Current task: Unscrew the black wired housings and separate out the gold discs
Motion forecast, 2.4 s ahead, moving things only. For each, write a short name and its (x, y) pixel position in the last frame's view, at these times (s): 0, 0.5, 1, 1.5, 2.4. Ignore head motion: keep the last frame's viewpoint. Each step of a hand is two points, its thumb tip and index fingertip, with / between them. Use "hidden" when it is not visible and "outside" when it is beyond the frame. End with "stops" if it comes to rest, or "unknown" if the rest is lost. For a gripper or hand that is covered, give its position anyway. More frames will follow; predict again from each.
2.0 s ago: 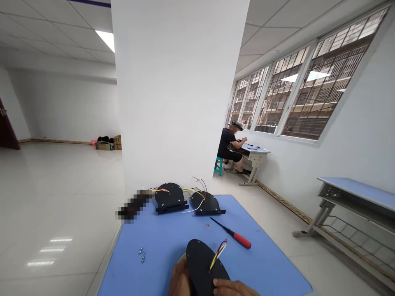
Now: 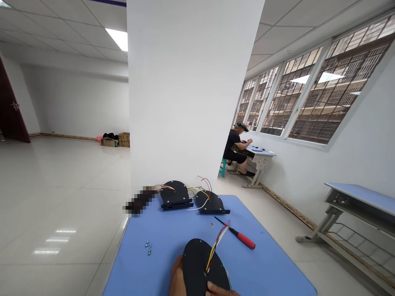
left hand: (195, 269)/(201, 268) (195, 280)/(193, 251) (190, 277)/(196, 258) outside/(202, 263) outside/(195, 257)

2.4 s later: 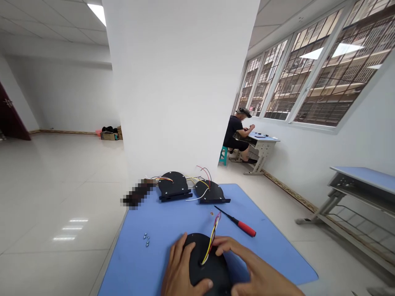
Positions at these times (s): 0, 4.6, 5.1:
black wired housing: (206, 263) (198, 265) (196, 263)
right hand: (227, 295)/(216, 256) outside (219, 295)/(226, 292)

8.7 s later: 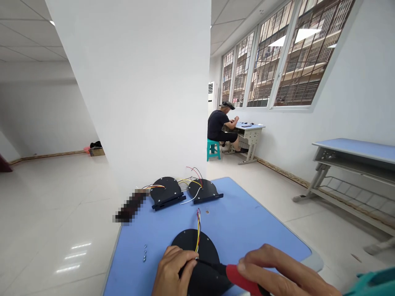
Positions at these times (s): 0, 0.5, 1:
left hand: (192, 259)/(199, 260) (196, 260)/(206, 262) (213, 271)/(225, 278)

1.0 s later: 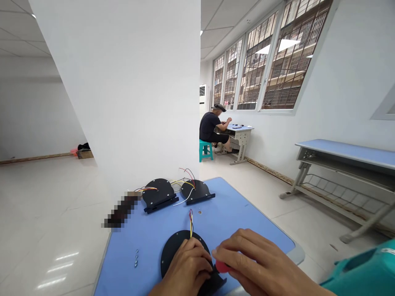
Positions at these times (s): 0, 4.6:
black wired housing: (186, 260) (185, 269)
red-handled screwdriver: (219, 266) (237, 252)
left hand: (206, 271)/(217, 277) (131, 252)/(140, 255)
right hand: (233, 258)/(215, 265) (235, 245)/(224, 226)

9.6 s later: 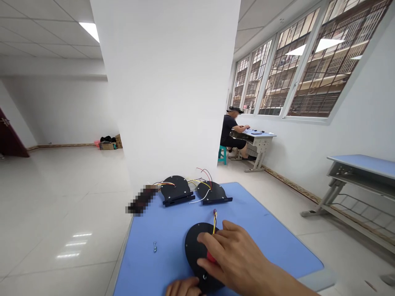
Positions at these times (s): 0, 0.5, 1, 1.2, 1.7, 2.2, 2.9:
red-handled screwdriver: (210, 258) (208, 258) (226, 243) (231, 242) (233, 237) (220, 242) (215, 237)
small silver screw: (156, 243) (156, 243) (156, 243) (156, 243) (171, 249) (187, 254) hidden
right hand: (205, 259)/(201, 249) (208, 259)/(194, 249) (226, 244)/(216, 227) (232, 243)/(222, 226) (234, 235)/(225, 217) (220, 245)/(213, 222) (213, 235)/(205, 223)

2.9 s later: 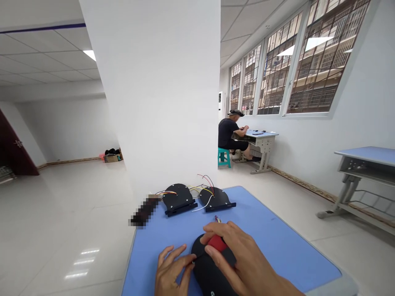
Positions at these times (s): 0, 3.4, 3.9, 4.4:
red-handled screwdriver: (212, 246) (189, 235) (188, 234) (204, 225)
right hand: (211, 244)/(202, 232) (182, 243)/(175, 226) (185, 234)/(182, 227) (198, 226)/(191, 219)

